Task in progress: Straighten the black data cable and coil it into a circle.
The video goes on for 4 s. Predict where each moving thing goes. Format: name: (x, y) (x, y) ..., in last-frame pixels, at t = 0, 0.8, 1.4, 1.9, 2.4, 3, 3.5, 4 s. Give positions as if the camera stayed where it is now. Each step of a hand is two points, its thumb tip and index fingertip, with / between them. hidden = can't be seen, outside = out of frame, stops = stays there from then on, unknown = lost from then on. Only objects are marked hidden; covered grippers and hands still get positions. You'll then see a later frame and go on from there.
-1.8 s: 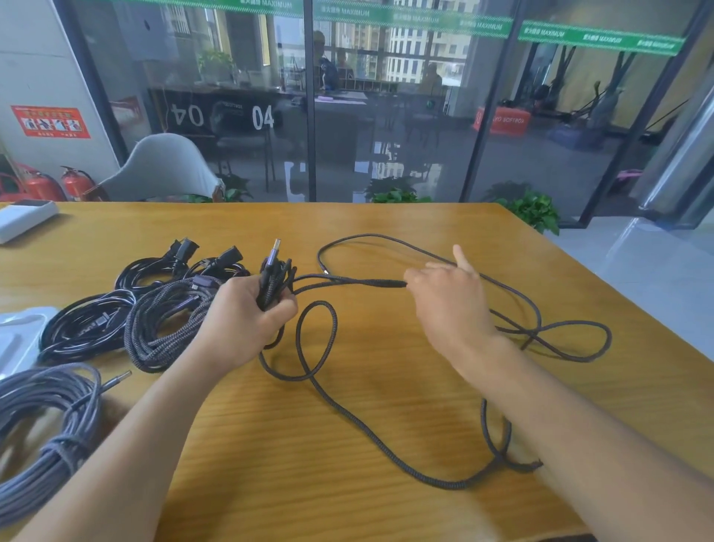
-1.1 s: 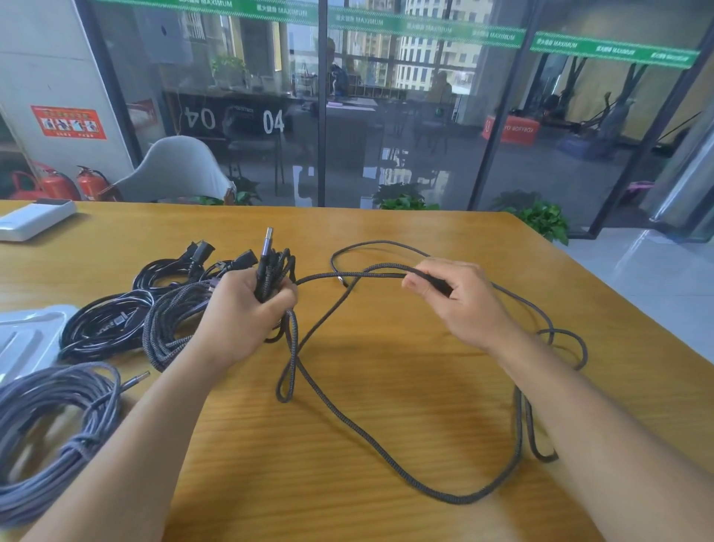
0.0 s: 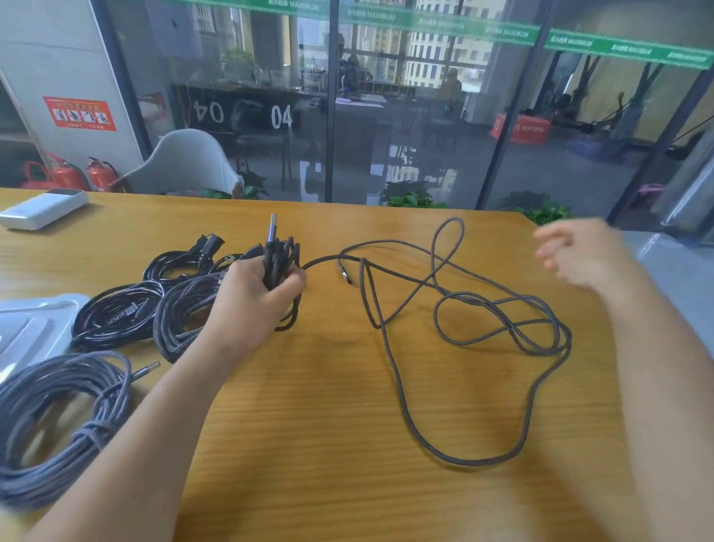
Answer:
black braided data cable: (286, 259) (293, 264) (342, 298) (305, 268) (245, 251) (280, 274) (316, 300) (321, 295)
left hand: (298, 270)/(274, 295) (255, 225)/(280, 265) (354, 292)/(354, 331) (319, 268)/(314, 300) (228, 234)/(261, 247) (249, 241)/(252, 267) (313, 265)/(305, 302) (352, 324)/(323, 313)
right hand: (553, 246)/(526, 239) (343, 323)/(384, 339) (377, 251)/(384, 280) (328, 296)/(320, 303) (367, 325)/(343, 282) (417, 261)/(407, 267) (435, 274)/(400, 231) (354, 298)/(343, 309)

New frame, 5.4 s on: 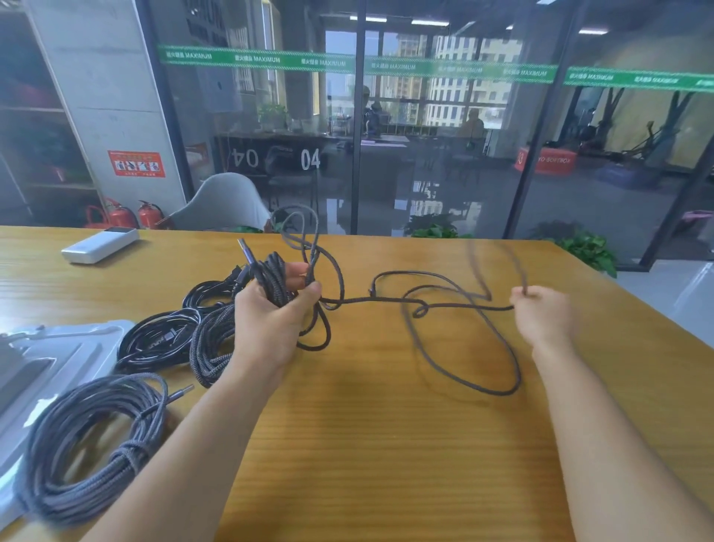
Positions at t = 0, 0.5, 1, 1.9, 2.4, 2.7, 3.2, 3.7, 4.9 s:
black braided data cable: (279, 279) (298, 287) (317, 299) (280, 279) (318, 293) (320, 291) (358, 311) (335, 298) (299, 279)
left hand: (316, 285)/(307, 270) (338, 294)/(329, 284) (352, 324)/(344, 310) (310, 291)/(309, 287) (348, 305)/(348, 310) (302, 259)/(334, 305) (372, 309)/(375, 359) (356, 287)/(354, 334) (319, 273)/(302, 313)
right hand: (519, 294)/(512, 302) (574, 270)/(564, 219) (367, 325)/(360, 337) (454, 320)/(440, 304) (361, 316)/(357, 333) (385, 346)/(385, 359) (372, 297)/(423, 317) (364, 300)/(343, 301) (446, 257)/(435, 260)

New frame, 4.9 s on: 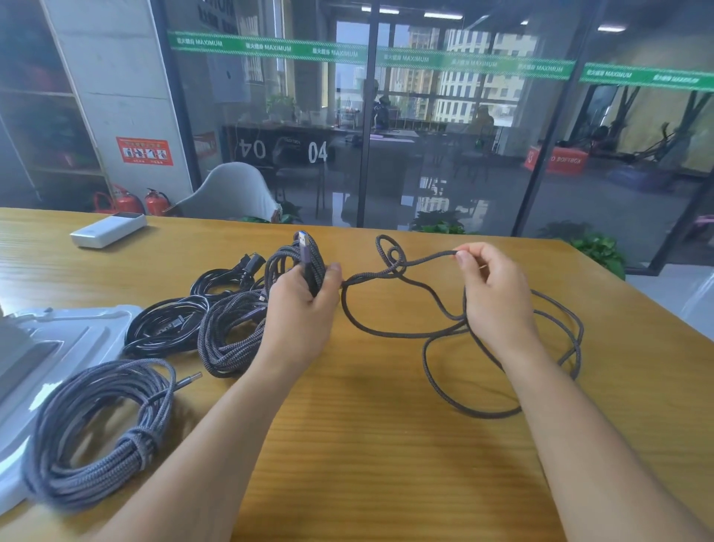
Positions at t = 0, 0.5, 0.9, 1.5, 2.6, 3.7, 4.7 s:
black braided data cable: (312, 268) (315, 274) (320, 277) (340, 281) (267, 260) (368, 291) (377, 309)
left hand: (333, 263)/(315, 303) (334, 273)/(336, 305) (338, 277)/(342, 310) (369, 293)/(356, 321) (287, 249)/(301, 278) (356, 261)/(353, 296) (398, 328)/(374, 353)
right hand: (464, 250)/(452, 254) (402, 301)/(401, 302) (392, 313)/(395, 283) (399, 313)/(360, 286) (469, 278)/(476, 273) (357, 376)/(382, 402) (392, 286)/(440, 316)

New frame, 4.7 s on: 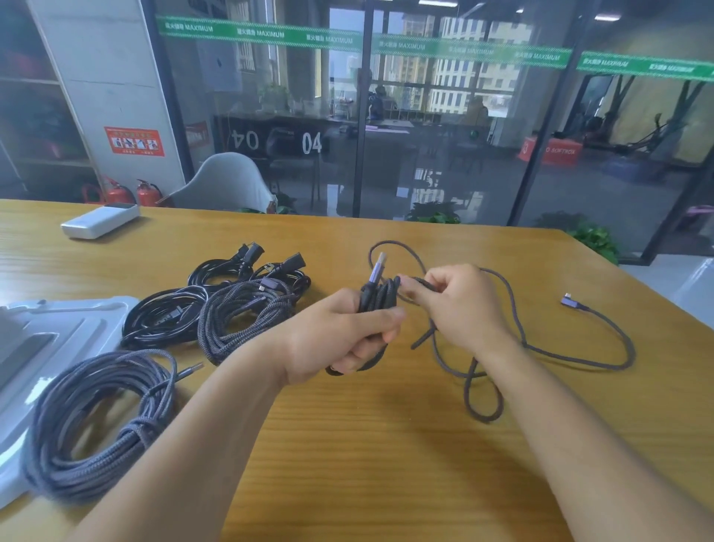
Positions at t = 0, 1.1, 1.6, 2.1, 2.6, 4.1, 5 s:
black braided data cable: (382, 297) (351, 290) (355, 283) (376, 305) (401, 304) (387, 328) (343, 275)
left hand: (404, 315)/(380, 341) (331, 243)/(361, 266) (330, 236)/(323, 284) (394, 322)/(358, 336) (414, 315)/(394, 328) (392, 290)/(386, 319) (372, 274)/(353, 306)
right hand: (396, 274)/(445, 304) (424, 284)/(425, 305) (399, 308)/(374, 287) (398, 273)/(380, 236) (414, 254)/(415, 280) (404, 320)/(433, 343) (382, 312)/(363, 288)

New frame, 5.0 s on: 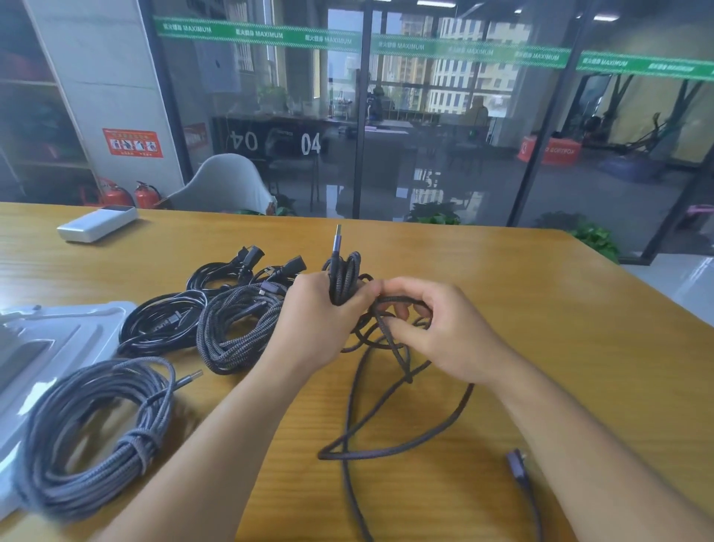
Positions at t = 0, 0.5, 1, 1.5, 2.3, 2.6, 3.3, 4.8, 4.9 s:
black braided data cable: (346, 279) (326, 268) (346, 277) (340, 274) (350, 279) (329, 266) (334, 271) (321, 260) (318, 256)
left hand: (376, 279)/(356, 311) (347, 274)/(329, 303) (371, 285)/(337, 314) (365, 283)/(342, 310) (375, 289)/(345, 315) (353, 272)/(327, 300) (359, 280)/(334, 303) (345, 266)/(340, 283) (340, 263)/(336, 280)
right hand: (386, 317)/(366, 292) (499, 285)/(490, 262) (451, 293)/(425, 261) (505, 268)/(486, 289) (394, 308)/(380, 314) (540, 301)/(528, 299) (379, 322)/(374, 329) (372, 310)/(367, 319) (389, 286)/(383, 301)

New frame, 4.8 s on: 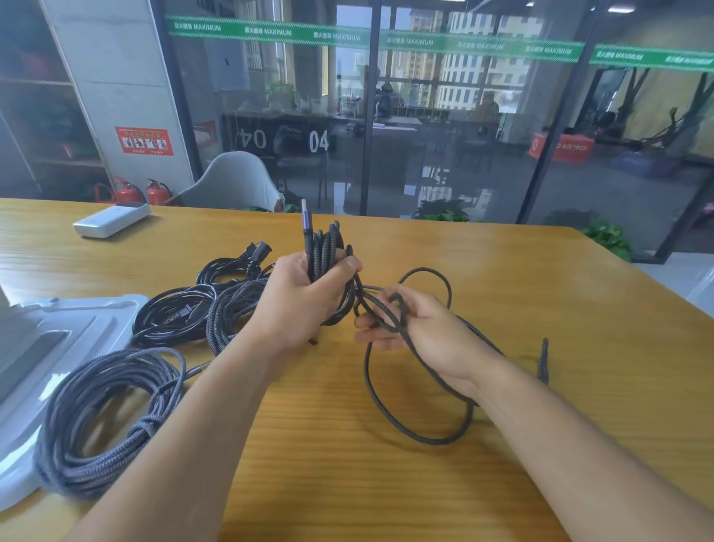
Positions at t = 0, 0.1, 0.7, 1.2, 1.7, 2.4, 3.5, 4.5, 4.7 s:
black braided data cable: (327, 255) (324, 251) (313, 253) (302, 253) (285, 249) (315, 262) (324, 255) (330, 266) (341, 270)
left hand: (350, 261)/(345, 277) (346, 257)/(342, 274) (334, 257)/(324, 276) (325, 251)/(319, 272) (310, 247)/(303, 268) (341, 263)/(324, 292) (336, 258)/(339, 271) (360, 294)/(350, 274) (364, 302)/(360, 288)
right hand: (377, 304)/(372, 313) (394, 281)/(388, 295) (460, 247)/(439, 259) (428, 296)/(411, 309) (457, 305)/(462, 332) (436, 282)/(425, 291) (415, 296)/(400, 308) (454, 242)/(428, 233) (441, 259)/(416, 250)

